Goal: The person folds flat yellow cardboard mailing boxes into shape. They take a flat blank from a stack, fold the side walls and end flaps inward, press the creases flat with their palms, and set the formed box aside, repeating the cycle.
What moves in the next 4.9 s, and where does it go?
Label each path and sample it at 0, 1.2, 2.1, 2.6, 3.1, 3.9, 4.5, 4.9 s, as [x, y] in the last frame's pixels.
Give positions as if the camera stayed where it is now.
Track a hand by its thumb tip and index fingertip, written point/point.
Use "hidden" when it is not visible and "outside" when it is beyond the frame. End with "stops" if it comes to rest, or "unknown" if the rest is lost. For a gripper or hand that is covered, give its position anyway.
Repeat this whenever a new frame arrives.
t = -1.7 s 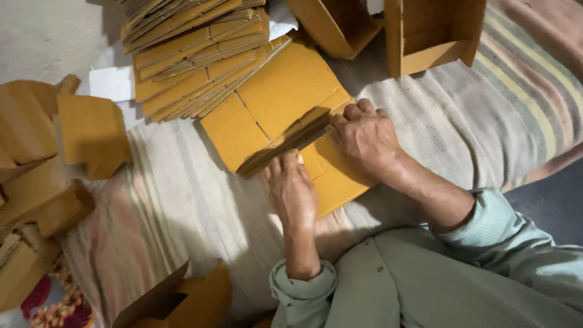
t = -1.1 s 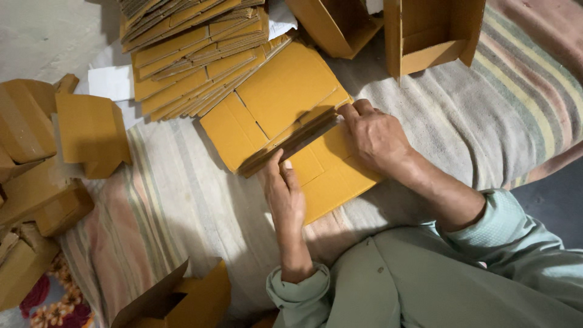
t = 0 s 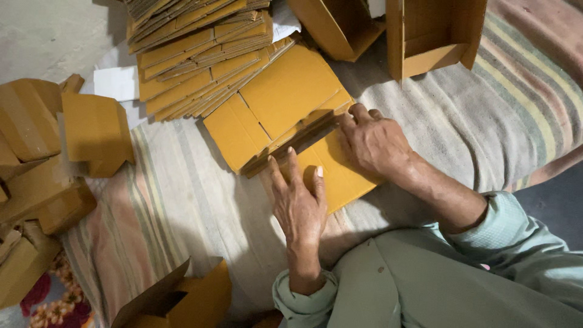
left hand: [317, 171]/[287, 151] [325, 178]/[302, 155] [322, 179]/[300, 156] [324, 177]/[303, 155] [307, 183]/[297, 153] [328, 173]/[293, 151] [310, 179]/[297, 156] [316, 180]/[294, 159]
right hand: [346, 140]/[347, 117] [330, 174]/[330, 133] [328, 173]/[326, 137] [329, 167]/[325, 133] [351, 160]/[332, 131] [331, 163]/[330, 127] [335, 167]/[334, 134] [334, 167]/[335, 138]

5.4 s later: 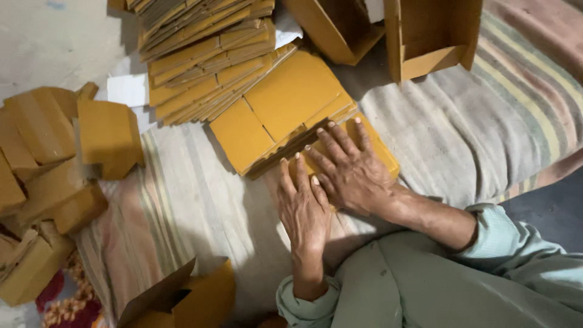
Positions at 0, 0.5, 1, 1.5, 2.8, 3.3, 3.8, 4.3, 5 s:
yellow cardboard mailing box: [340, 168] [340, 166] [338, 166] [334, 166] [336, 167] [336, 168] [339, 167] [337, 167] [329, 175]
left hand: [316, 178]/[298, 154] [323, 174]/[302, 151] [314, 173]/[291, 153] [312, 180]/[290, 156] [320, 164]/[311, 152] [318, 164]/[309, 151] [314, 158]/[303, 151] [318, 167]/[305, 148] [304, 172]/[271, 156]
right hand: [318, 180]/[311, 147] [326, 176]/[317, 139] [331, 173]/[322, 136] [330, 169]/[322, 135] [323, 159]/[324, 139] [318, 164]/[319, 144] [328, 151]/[334, 133] [327, 157]/[329, 137] [346, 150]/[346, 109]

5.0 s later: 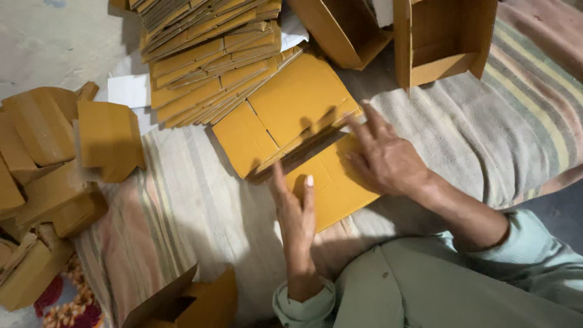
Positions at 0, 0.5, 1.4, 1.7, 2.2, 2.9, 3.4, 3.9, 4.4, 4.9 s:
yellow cardboard mailing box: [333, 180] [323, 166] [333, 180] [333, 184] [339, 184] [339, 185] [340, 183] [338, 184] [333, 184] [332, 187]
left hand: [309, 178]/[275, 161] [311, 205]/[276, 178] [314, 199]/[268, 176] [312, 201]/[295, 183] [291, 211]/[283, 186] [284, 200]/[286, 182] [346, 167]/[327, 148] [325, 175]/[305, 155] [312, 175]/[297, 171] [309, 177]/[296, 172]
right hand: [351, 155]/[352, 114] [365, 178]/[356, 135] [370, 174]/[373, 127] [353, 188]/[354, 144] [290, 206]/[280, 172] [291, 207]/[287, 175] [346, 168]/[344, 136] [331, 173]/[338, 150] [332, 171]/[340, 154] [334, 170]/[342, 156]

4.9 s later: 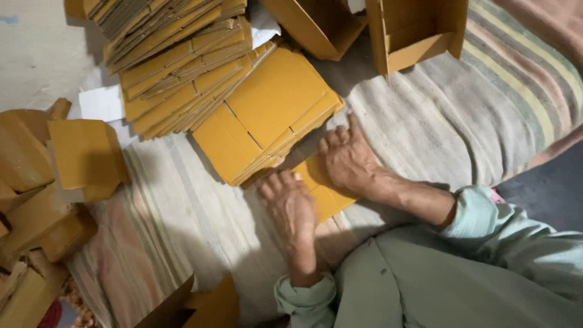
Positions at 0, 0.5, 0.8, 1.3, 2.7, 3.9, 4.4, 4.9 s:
left hand: [297, 174]/[285, 171] [295, 174]/[283, 174] [298, 173]/[288, 170] [300, 185]/[281, 166] [309, 184]/[288, 161] [299, 180]/[281, 164] [301, 182]/[283, 164] [304, 175]/[289, 160]
right hand: [323, 165]/[330, 150] [332, 157]/[333, 142] [330, 157]/[335, 140] [327, 165]/[325, 133] [314, 188]/[310, 156] [328, 167]/[321, 136] [322, 173]/[315, 141] [317, 170]/[318, 147]

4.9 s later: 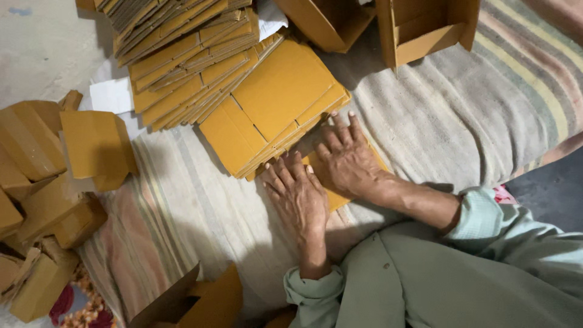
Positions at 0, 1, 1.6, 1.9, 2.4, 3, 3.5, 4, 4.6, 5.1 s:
left hand: [309, 169]/[294, 154] [310, 164]/[292, 152] [317, 169]/[308, 149] [312, 166]/[308, 161] [305, 164]/[300, 163] [313, 169]/[307, 155] [309, 160]/[298, 164] [309, 161]/[300, 163] [308, 160]/[292, 152] [308, 165]/[295, 156]
right hand: [322, 163]/[324, 141] [321, 165]/[327, 151] [322, 160]/[328, 148] [315, 165]/[318, 150] [304, 167]/[304, 154] [314, 163]/[321, 148] [316, 158]/[335, 147] stops

